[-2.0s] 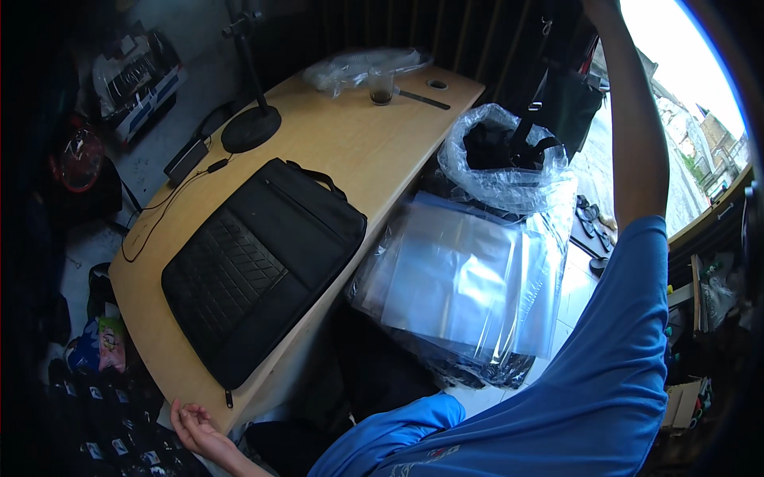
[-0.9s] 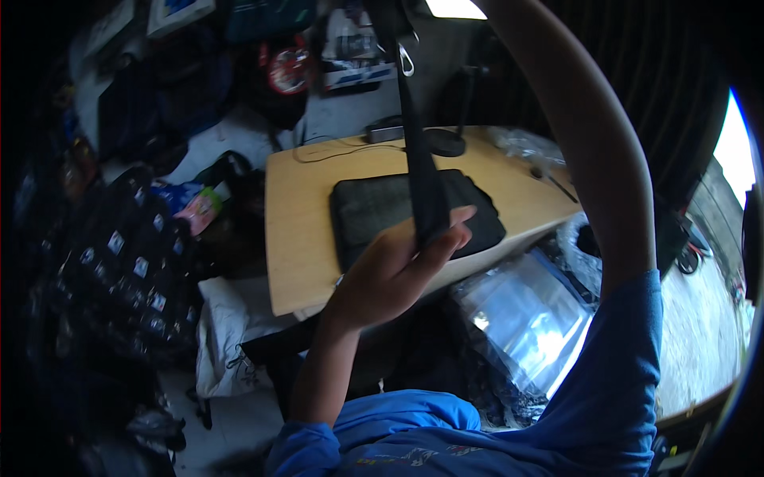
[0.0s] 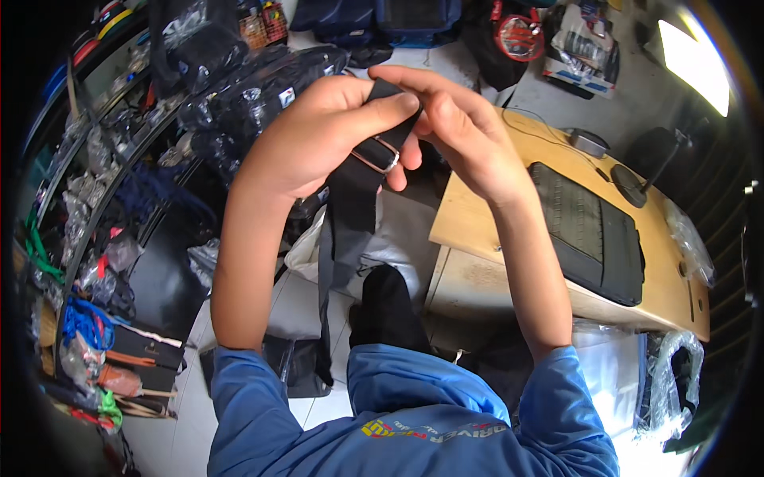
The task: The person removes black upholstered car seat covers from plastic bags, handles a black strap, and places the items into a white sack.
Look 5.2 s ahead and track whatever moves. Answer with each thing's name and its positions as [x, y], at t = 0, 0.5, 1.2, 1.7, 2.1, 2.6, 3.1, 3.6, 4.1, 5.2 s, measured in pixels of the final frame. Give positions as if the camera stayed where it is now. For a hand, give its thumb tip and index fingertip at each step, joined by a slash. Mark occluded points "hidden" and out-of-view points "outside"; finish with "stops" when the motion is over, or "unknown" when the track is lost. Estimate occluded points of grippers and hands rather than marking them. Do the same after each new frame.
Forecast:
black strap with metal buckle: [364, 167] [363, 177] [400, 126] [429, 129] [416, 108] [426, 110] [453, 120] [466, 127] [478, 149] [490, 175]
left hand: [413, 84]/[424, 126] [365, 95]/[375, 116] [434, 152]/[402, 97] [414, 162]/[410, 148] [415, 139]/[401, 115] [432, 142]/[426, 124] [453, 158]/[445, 158] [448, 162]/[449, 143] [403, 99]/[407, 83] [497, 125]/[516, 108]
right hand: [424, 96]/[383, 79] [362, 126]/[394, 101] [402, 55]/[392, 50] [446, 45]/[442, 31] [426, 15]/[421, 5] [415, 1]/outside outside [569, 4]/outside [560, 214]/[562, 180] [478, 217]/[471, 198]

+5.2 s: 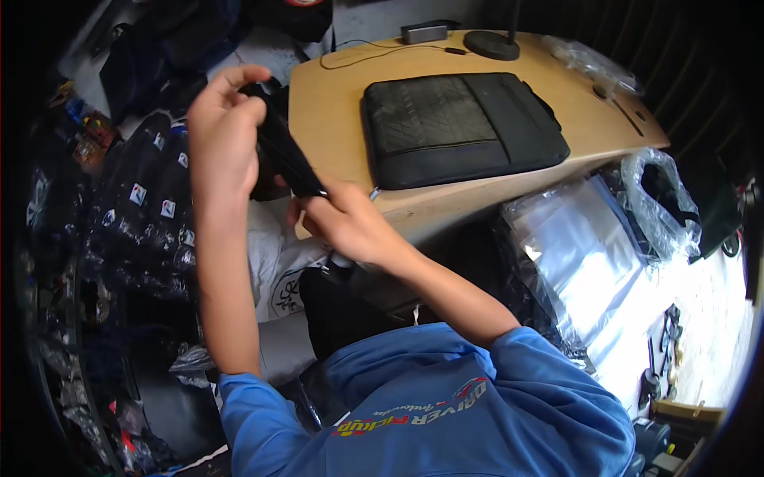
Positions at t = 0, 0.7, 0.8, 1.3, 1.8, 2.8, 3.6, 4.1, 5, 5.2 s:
black strap with metal buckle: [286, 155] [535, 200] [537, 205] [520, 229] [518, 207] [506, 189] hidden hidden hidden hidden
black quilted laptop sleeve: [460, 128] [460, 128] [460, 128] [460, 128] [460, 128] [468, 124] [474, 137] [456, 144] [456, 147] [458, 149]
left hand: [258, 104]/[265, 70] [508, 240]/[503, 224] [512, 237]/[505, 211] [516, 244]/[522, 209] [522, 225]/[515, 217] [456, 155]/[455, 149] [478, 197]/[473, 187] [568, 131]/[570, 129] [561, 128]/[553, 125] [562, 115]/[552, 111]
right hand: [307, 202]/[291, 188] [559, 176]/[541, 163] [562, 178]/[543, 173] [532, 221]/[507, 210] [541, 215]/[519, 178] [498, 162]/[488, 170] [562, 179]/[558, 174] [565, 158]/[566, 149] [570, 161]/[567, 156] [546, 179]/[546, 173]

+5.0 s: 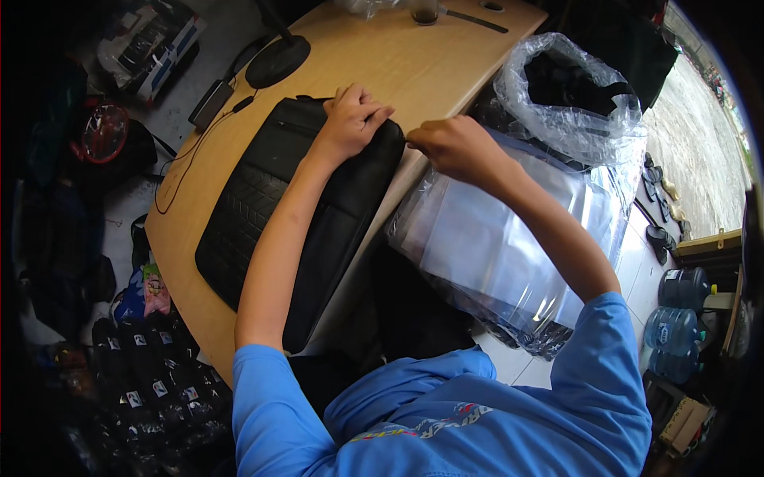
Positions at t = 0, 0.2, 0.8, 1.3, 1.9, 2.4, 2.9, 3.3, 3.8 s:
black quilted laptop sleeve: [298, 215] [301, 215] [291, 229] [294, 200] [282, 203] stops
clear plastic bag: [507, 233] [507, 233] [507, 233] [507, 233] [507, 233] [525, 251] [488, 288] [211, 307] [74, 225]
left hand: [389, 108]/[380, 109] [385, 89]/[372, 90] [384, 138]/[377, 106] [369, 141]/[369, 105] [428, 264]/[423, 243] [484, 301]/[471, 244] [305, 302]/[298, 295] [81, 347]/[69, 337] unknown
right hand: [419, 146]/[414, 140] [399, 196]/[396, 188] [361, 331]/[364, 323] [380, 322]/[388, 306] [540, 292]/[549, 269] [595, 273]/[606, 253] [606, 211]/[567, 148] [250, 192]/[233, 183] [130, 119]/[132, 118]

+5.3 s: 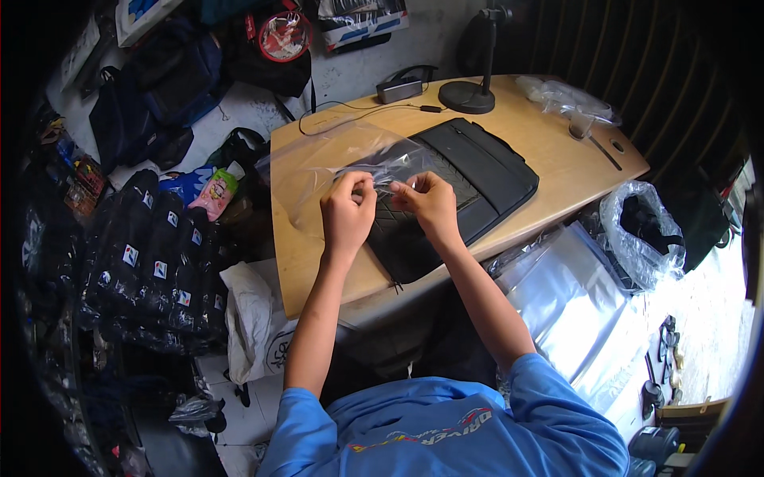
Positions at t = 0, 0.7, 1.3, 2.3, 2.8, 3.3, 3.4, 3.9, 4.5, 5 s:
black quilted laptop sleeve: [444, 194] [444, 194] [444, 194] [466, 206] [532, 295] [480, 283] [478, 283] [476, 277] [478, 273] [479, 271]
clear plastic bag: [346, 167] [359, 176] [342, 177] [346, 180] [353, 188] [348, 199] [347, 198] [350, 202] [349, 204] [346, 207]
left hand: [370, 178]/[370, 175] [366, 189]/[352, 190] [337, 175]/[338, 169] [370, 187]/[369, 181] [386, 194]/[384, 189] [397, 229]/[405, 215] [391, 233]/[399, 214] [366, 246]/[366, 238] [345, 241]/[344, 231] [353, 269]/[353, 252]
right hand: [393, 181]/[405, 187] [408, 188]/[411, 173] [397, 200]/[403, 181] [534, 173]/[529, 165] [620, 313]/[605, 288] [572, 301]/[557, 301] [567, 303]/[552, 302] [565, 299]/[551, 299] [564, 302]/[552, 300] [562, 305]/[549, 303]

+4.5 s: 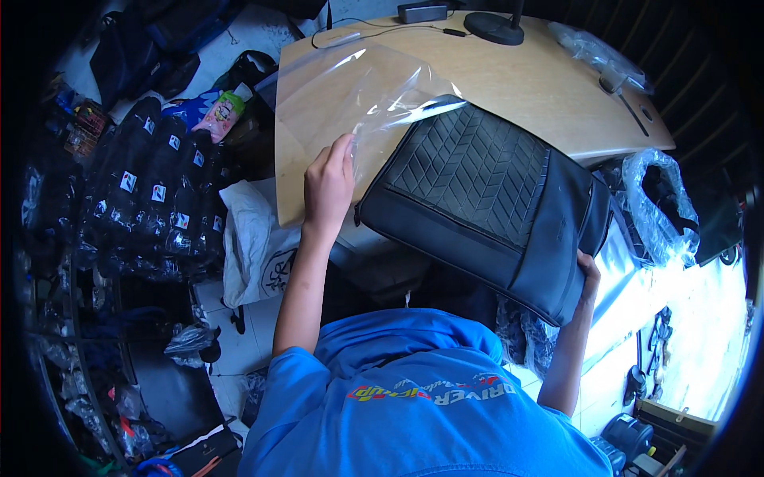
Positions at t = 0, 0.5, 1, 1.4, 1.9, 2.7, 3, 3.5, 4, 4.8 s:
clear plastic bag: [358, 107] [354, 110] [360, 105] [358, 102] [360, 100] [365, 99] [363, 99] [367, 94] [366, 99] [373, 87]
left hand: [350, 146]/[350, 135] [357, 176]/[358, 157] [350, 178]/[356, 162] [340, 176]/[343, 162] [338, 175]/[337, 168] [357, 166]/[358, 154] [352, 167]/[353, 157] [354, 163]/[355, 154] [355, 168]/[358, 159] [363, 158]/[363, 152]
right hand: [577, 249]/[564, 244] [575, 251]/[562, 246] [566, 261]/[552, 255] [559, 263]/[546, 254] [557, 268]/[545, 262] [561, 265]/[549, 258] [565, 261]/[553, 253] [558, 259]/[545, 250] [560, 265]/[553, 256] [553, 258]/[542, 246]

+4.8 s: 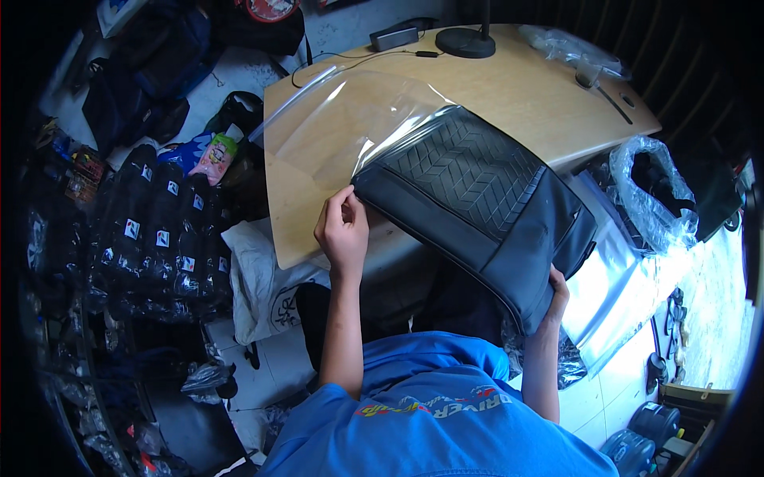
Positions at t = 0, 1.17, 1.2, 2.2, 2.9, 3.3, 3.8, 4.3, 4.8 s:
black quilted laptop sleeve: [480, 209] [477, 201] [477, 200] [475, 174] [483, 175] [501, 180] [490, 170] [480, 167] [475, 172]
clear plastic bag: [352, 123] [357, 127] [356, 126] [366, 104] [369, 108] [370, 105] [366, 109] [357, 115] [349, 122]
left hand: [351, 194]/[350, 188] [474, 91]/[453, 98] [475, 92]/[453, 99] [381, 134]/[378, 129] [395, 150]/[391, 145] [477, 59]/[472, 58] [487, 75]/[471, 78] [449, 92]/[446, 87] [445, 109]/[451, 91]
right hand: [550, 265]/[537, 255] [554, 243]/[550, 226] [554, 239]/[550, 222] [537, 223]/[526, 214] [550, 219]/[541, 208] [565, 223]/[559, 209] [558, 198]/[556, 183] [544, 196]/[545, 183] [538, 195]/[539, 181]

